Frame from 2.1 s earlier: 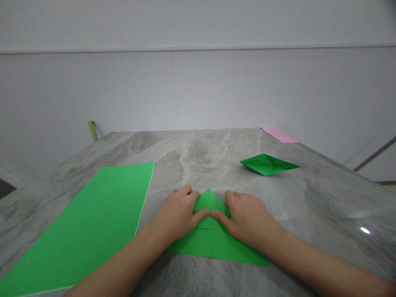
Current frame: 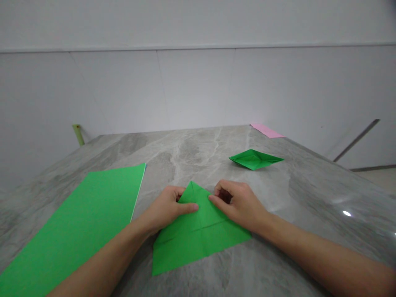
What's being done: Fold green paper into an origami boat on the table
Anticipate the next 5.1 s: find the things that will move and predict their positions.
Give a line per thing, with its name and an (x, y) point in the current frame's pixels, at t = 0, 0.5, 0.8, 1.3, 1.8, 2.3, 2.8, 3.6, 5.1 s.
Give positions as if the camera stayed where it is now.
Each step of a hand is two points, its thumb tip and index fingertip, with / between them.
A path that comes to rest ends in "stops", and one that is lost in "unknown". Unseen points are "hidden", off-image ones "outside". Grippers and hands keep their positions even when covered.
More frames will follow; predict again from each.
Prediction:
partly folded green paper: (197, 224) (196, 224) (196, 222) (199, 209) (202, 210) (201, 211) (201, 211) (201, 210) (199, 208)
left hand: (201, 209)/(201, 207) (201, 208)/(201, 207) (201, 208)/(202, 205) (192, 190)/(191, 182) (196, 216)/(203, 214) (201, 242)/(204, 214) (202, 240)/(204, 216) (194, 225)/(207, 218) (187, 203)/(191, 196)
right hand: (212, 197)/(218, 202) (210, 207)/(206, 198) (211, 205)/(208, 199) (214, 197)/(212, 197) (211, 213)/(207, 207) (203, 233)/(201, 215) (200, 232)/(199, 216) (203, 220)/(203, 219) (214, 195)/(215, 198)

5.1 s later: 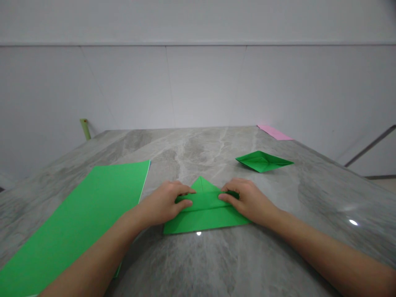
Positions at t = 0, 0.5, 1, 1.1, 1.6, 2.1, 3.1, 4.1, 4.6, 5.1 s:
partly folded green paper: (204, 208) (204, 211) (199, 196) (195, 194) (197, 201) (207, 203) (214, 217) (214, 219) stops
left hand: (192, 203)/(196, 196) (196, 200)/(202, 184) (197, 200)/(204, 190) (199, 203)/(205, 191) (185, 193)/(191, 188) (193, 201)/(197, 196) (200, 214)/(207, 190) (204, 220)/(206, 205) (204, 224)/(210, 209) (205, 223)/(211, 210)
right hand: (220, 195)/(221, 199) (221, 189)/(219, 181) (220, 196)/(214, 183) (219, 197)/(214, 179) (219, 197)/(211, 186) (225, 194)/(214, 180) (216, 204)/(213, 183) unknown

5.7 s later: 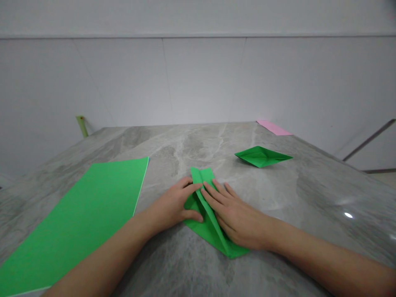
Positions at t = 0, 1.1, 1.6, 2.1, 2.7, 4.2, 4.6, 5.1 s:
left hand: (202, 221)/(206, 186) (203, 224)/(204, 201) (205, 223)/(209, 207) (202, 228)/(217, 236) (201, 238)/(228, 247) (195, 219)/(202, 207) (195, 217)/(198, 172) (194, 212)/(195, 194)
right hand: (216, 217)/(200, 191) (211, 219)/(198, 191) (211, 224)/(198, 195) (210, 225)/(198, 195) (211, 226)/(198, 195) (209, 219)/(199, 194) (206, 222)/(198, 194) (216, 236)/(201, 199)

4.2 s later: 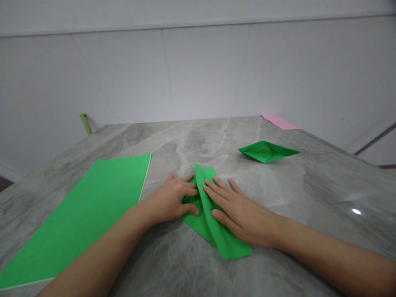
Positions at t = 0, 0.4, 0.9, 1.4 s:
left hand: (198, 214)/(205, 202) (198, 211)/(201, 167) (197, 206)/(198, 189) (192, 190)/(200, 191)
right hand: (212, 213)/(202, 189) (209, 216)/(201, 188) (219, 230)/(203, 193) (230, 221)/(204, 191)

